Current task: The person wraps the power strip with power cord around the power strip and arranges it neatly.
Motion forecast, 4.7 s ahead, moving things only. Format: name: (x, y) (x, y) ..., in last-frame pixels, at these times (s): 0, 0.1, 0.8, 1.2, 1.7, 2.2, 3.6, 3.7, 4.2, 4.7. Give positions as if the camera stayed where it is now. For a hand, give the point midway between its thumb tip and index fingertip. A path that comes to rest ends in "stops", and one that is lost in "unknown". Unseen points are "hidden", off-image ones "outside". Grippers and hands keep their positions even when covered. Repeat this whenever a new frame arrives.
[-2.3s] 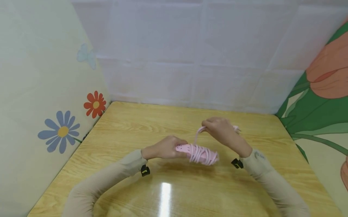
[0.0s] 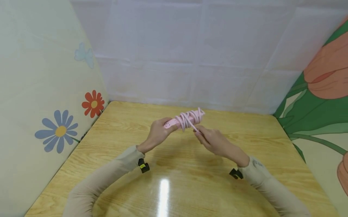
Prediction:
pink power strip with cord: (184, 119) (183, 117) (181, 114) (182, 116) (187, 126) (194, 136) (199, 156) (199, 156) (198, 150) (198, 144)
left hand: (178, 124) (177, 123) (174, 120) (175, 121) (180, 129) (185, 138) (192, 158) (192, 158) (192, 153) (193, 146)
right hand: (197, 136) (198, 137) (200, 142) (202, 145) (206, 142) (209, 138) (204, 137) (204, 136) (204, 133) (204, 129)

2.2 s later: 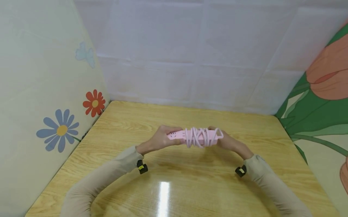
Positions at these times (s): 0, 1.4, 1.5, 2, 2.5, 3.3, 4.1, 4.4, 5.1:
pink power strip with cord: (195, 136) (200, 156) (200, 156) (199, 150) (199, 144) (196, 140) stops
left hand: (185, 138) (193, 158) (193, 158) (193, 153) (193, 146) (192, 141) stops
right hand: (210, 138) (205, 138) (205, 136) (205, 134) (205, 130) (202, 136) (206, 129) (210, 128) (206, 130)

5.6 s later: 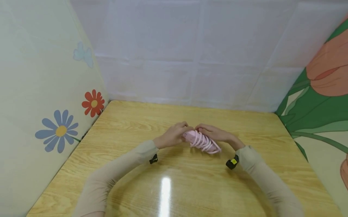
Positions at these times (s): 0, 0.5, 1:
left hand: (192, 137) (196, 137) (193, 145)

